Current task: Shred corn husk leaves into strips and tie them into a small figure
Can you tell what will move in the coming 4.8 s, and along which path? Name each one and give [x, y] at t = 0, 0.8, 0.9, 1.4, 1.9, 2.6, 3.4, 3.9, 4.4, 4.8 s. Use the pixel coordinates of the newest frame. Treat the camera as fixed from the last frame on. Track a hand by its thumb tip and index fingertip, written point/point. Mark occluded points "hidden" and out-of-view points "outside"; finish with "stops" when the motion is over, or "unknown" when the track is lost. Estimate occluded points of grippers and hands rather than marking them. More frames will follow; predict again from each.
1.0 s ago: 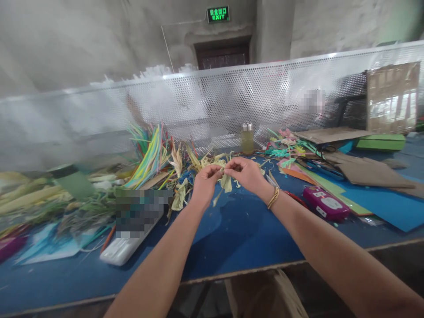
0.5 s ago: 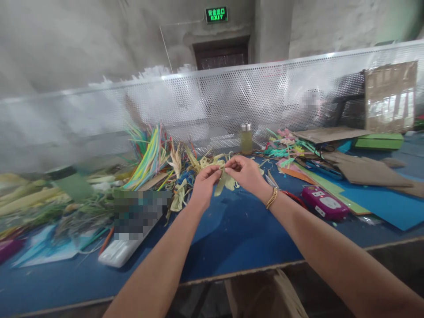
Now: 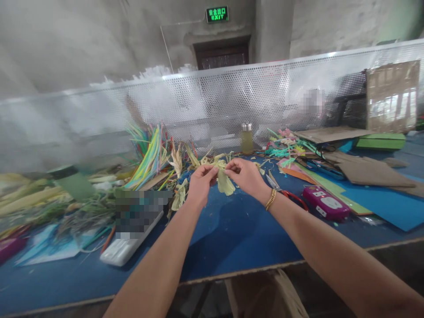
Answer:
pale green corn husk bundle: [223, 178] [221, 183] [220, 186] [219, 181] [220, 179] [221, 176] [233, 191] [225, 186] [222, 186] [218, 190]
left hand: [221, 169]/[217, 171] [222, 170]/[216, 173] [222, 171]/[217, 174] [219, 170]/[214, 173] [218, 168]/[210, 170] [218, 168]/[213, 169] [233, 180]/[227, 181] [225, 174]/[220, 174] [225, 175]/[218, 176] [222, 174]/[215, 175]
right hand: [227, 172]/[227, 172] [226, 177]/[225, 174] [226, 178]/[223, 174] [222, 179]/[221, 175] [222, 175]/[220, 177] [230, 168]/[228, 171] [232, 173]/[225, 174] [225, 174]/[225, 172] [228, 174]/[225, 172] [221, 181]/[218, 184]

